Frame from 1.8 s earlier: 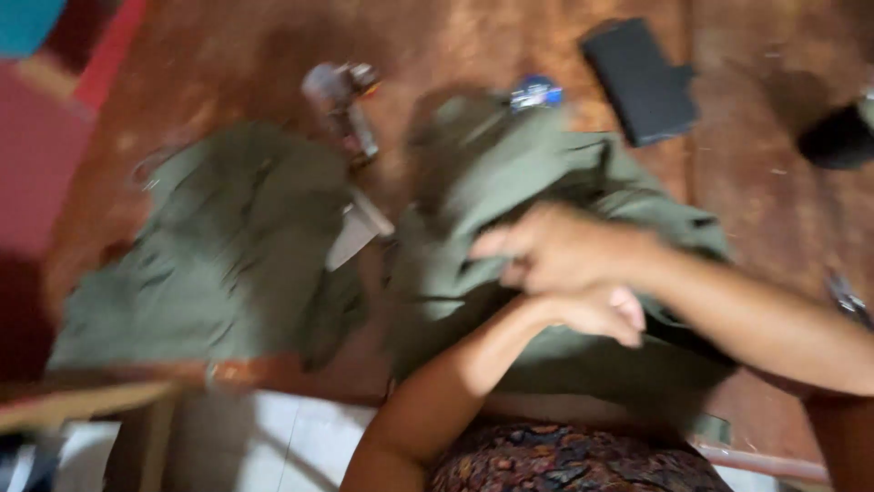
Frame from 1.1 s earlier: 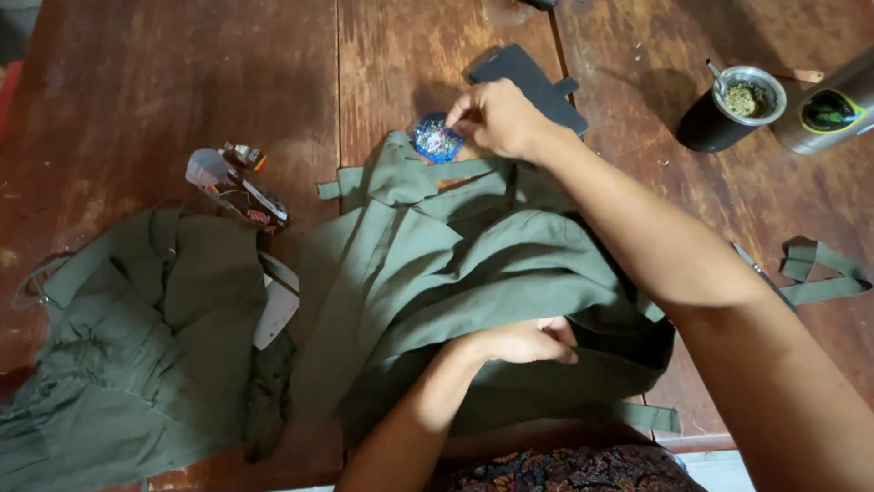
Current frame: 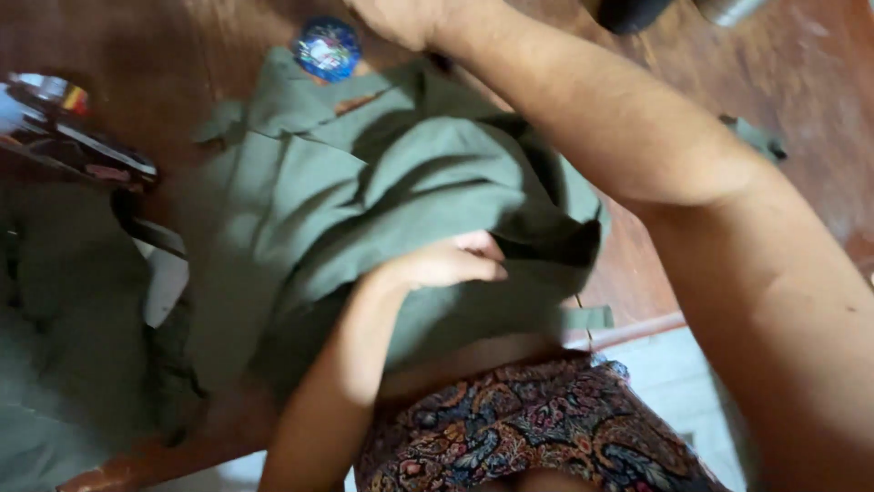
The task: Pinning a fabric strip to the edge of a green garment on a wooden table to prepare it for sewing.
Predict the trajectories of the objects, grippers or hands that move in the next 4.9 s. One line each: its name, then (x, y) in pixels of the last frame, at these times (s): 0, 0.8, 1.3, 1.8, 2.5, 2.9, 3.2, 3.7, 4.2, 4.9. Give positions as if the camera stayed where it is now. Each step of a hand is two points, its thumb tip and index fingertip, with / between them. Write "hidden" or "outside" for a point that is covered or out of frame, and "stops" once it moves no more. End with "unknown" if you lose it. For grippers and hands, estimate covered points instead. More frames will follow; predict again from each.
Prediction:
large green garment: (396, 212) (387, 218) (418, 224) (413, 225) (414, 223) (414, 223) (413, 220) (410, 224) stops
sewing pin: hidden (534, 413) (605, 358) (602, 359) (597, 366) (593, 377) (589, 371) hidden hidden hidden
left hand: (500, 275)/(507, 264) (497, 272)/(492, 254) (507, 280)/(498, 271) (506, 278)/(499, 271) (508, 278)/(501, 274) (507, 282)/(502, 276) (505, 278)/(498, 273) (474, 274)/(488, 273) (505, 302)/(501, 298) (482, 282)/(485, 284)

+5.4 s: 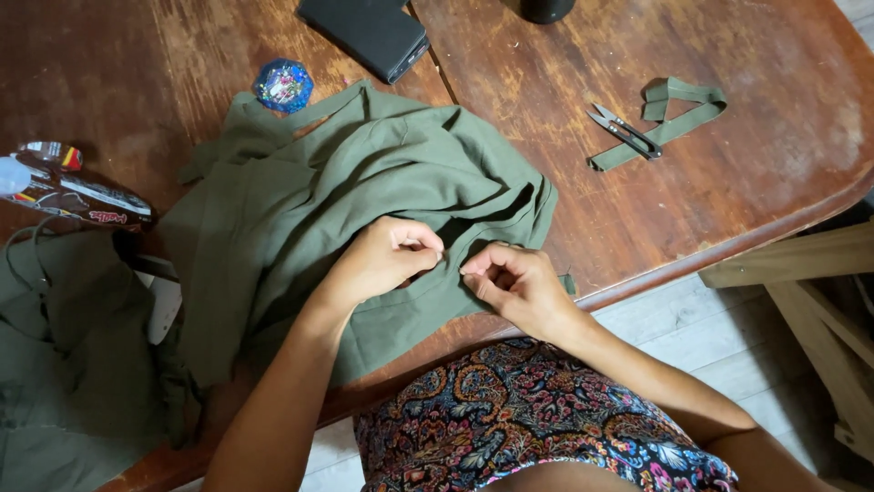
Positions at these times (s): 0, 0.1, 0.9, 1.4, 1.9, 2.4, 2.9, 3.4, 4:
large green garment: (358, 215) (358, 214) (360, 215) (359, 214) (359, 216) (347, 237) (341, 232) (353, 253) (359, 265)
left hand: (437, 256)/(440, 258) (438, 254)/(440, 257) (435, 255)/(440, 254) (435, 255)/(440, 254) (447, 268)/(451, 265) (362, 354)/(339, 346) (257, 344)/(246, 314) (265, 357)/(229, 306) (274, 81)/(255, 4)
right hand: (466, 282)/(466, 277) (465, 283)/(466, 278) (470, 281)/(468, 280) (472, 283)/(470, 281) (460, 277)/(461, 270) (462, 264)/(454, 248) (487, 228)/(480, 222) (524, 329)/(508, 306) (425, 54)/outside

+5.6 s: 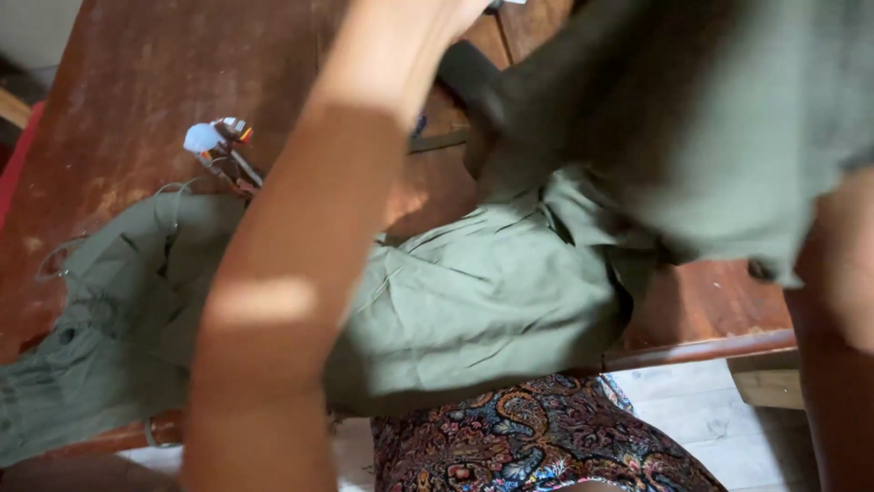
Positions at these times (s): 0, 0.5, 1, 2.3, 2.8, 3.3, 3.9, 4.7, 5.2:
large green garment: (560, 225) (582, 264) (587, 249) (519, 237) (514, 230) (513, 209) (557, 238) (540, 240) (500, 234)
left hand: (487, 116)/(476, 141) (444, 278)/(453, 243) (449, 242)/(421, 241) (341, 283)/(314, 250) (359, 187)/(340, 226) (260, 98)/(246, 105) (339, 350)/(321, 344) (335, 312)/(313, 305) (326, 297)/(333, 273)
right hand: (804, 92)/(815, 76) outside (702, 173)/(679, 143) (601, 164)/(596, 156) (632, 65)/(619, 61) (690, 111)/(680, 79) (620, 284)/(602, 271) (552, 247)/(548, 233) (571, 212)/(565, 202)

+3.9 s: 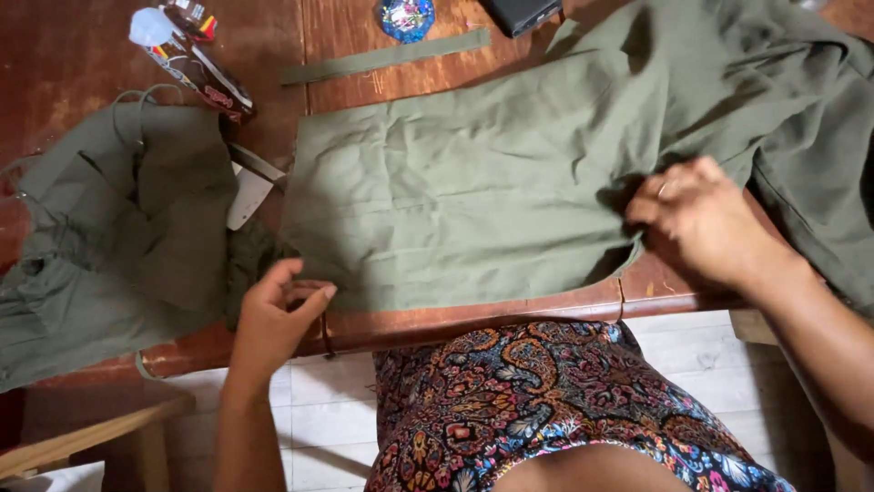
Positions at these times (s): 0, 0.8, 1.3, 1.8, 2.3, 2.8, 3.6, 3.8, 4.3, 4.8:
large green garment: (587, 171) (567, 173) (521, 164) (490, 165) (559, 167) (577, 147) (515, 178) (507, 181) (511, 183) (577, 157)
left hand: (330, 290)/(310, 284) (325, 249)/(299, 241) (313, 233)/(319, 205) (240, 161)/(236, 165) (346, 331)/(339, 311) (323, 285)/(330, 267) (323, 260)/(315, 225) (322, 260)/(317, 229) (311, 253)/(314, 232) (310, 255)/(306, 245)
right hand: (652, 227)/(632, 211) (579, 181)/(577, 164) (611, 138)/(604, 124) (667, 177)/(689, 135) (608, 273)/(599, 255) (600, 212)/(600, 204) (594, 203)/(594, 201) (585, 217)/(582, 202) (583, 214)/(584, 201) (579, 214)/(593, 209)

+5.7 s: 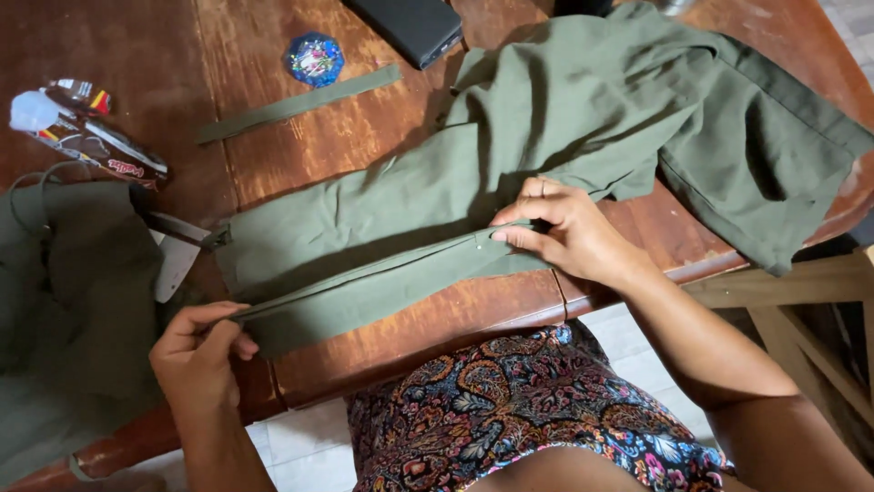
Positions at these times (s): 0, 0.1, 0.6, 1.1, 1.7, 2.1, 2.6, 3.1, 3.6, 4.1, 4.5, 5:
large green garment: (539, 157) (541, 158) (542, 159) (540, 159) (551, 151) (562, 143) (561, 145) (554, 146) (551, 147) (552, 146) (553, 145) (556, 137)
left hand: (233, 329)/(234, 317) (232, 327)/(234, 316) (223, 336)/(219, 334) (228, 341)/(223, 334) (467, 269)/(464, 232) (488, 253)/(485, 252) (482, 253)/(484, 253) (485, 256)/(483, 248) (484, 253)/(477, 243) (480, 252)/(485, 248) (481, 251)/(486, 246) (484, 247)/(485, 241)
right hand: (499, 240)/(491, 227) (497, 240)/(497, 227) (506, 249)/(480, 238) (491, 259)/(482, 248) (491, 250)/(482, 243) (500, 248)/(490, 242) (499, 246)/(487, 241) (502, 244)/(494, 243) stops

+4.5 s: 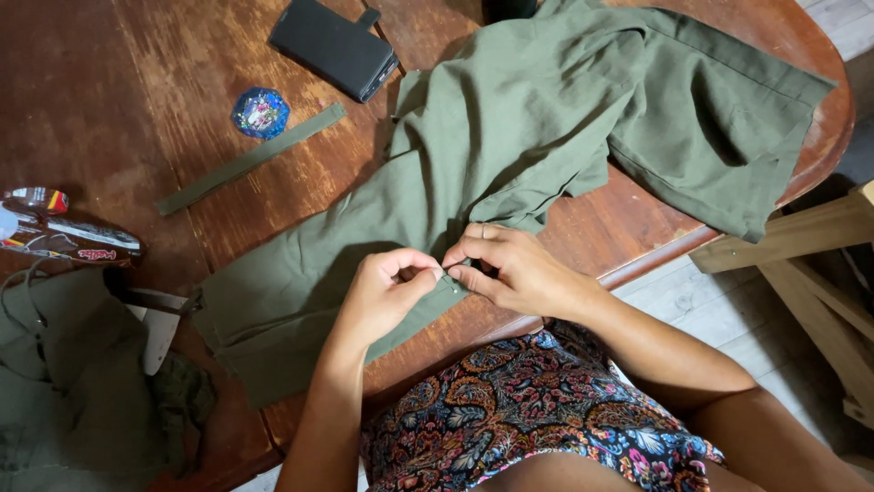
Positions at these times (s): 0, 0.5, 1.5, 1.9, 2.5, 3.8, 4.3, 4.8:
large green garment: (485, 164) (480, 159) (410, 209) (408, 210) (414, 217) (458, 191) stops
sewing pin: hidden hidden hidden hidden (313, 92) (435, 301) stops
left hand: (438, 276)/(444, 270) (435, 276)/(436, 269) (434, 318)/(432, 312) (424, 315)/(425, 311) (424, 317)/(427, 315) (440, 320)/(436, 318) (447, 325)/(437, 318) (446, 326)/(437, 317)
right hand: (446, 272)/(445, 269) (440, 274)/(445, 274) (323, 104)/(311, 84) (322, 110)/(314, 91) (293, 86)/(290, 73) (434, 291)/(428, 286) (431, 292)/(424, 286) (432, 296)/(422, 290)

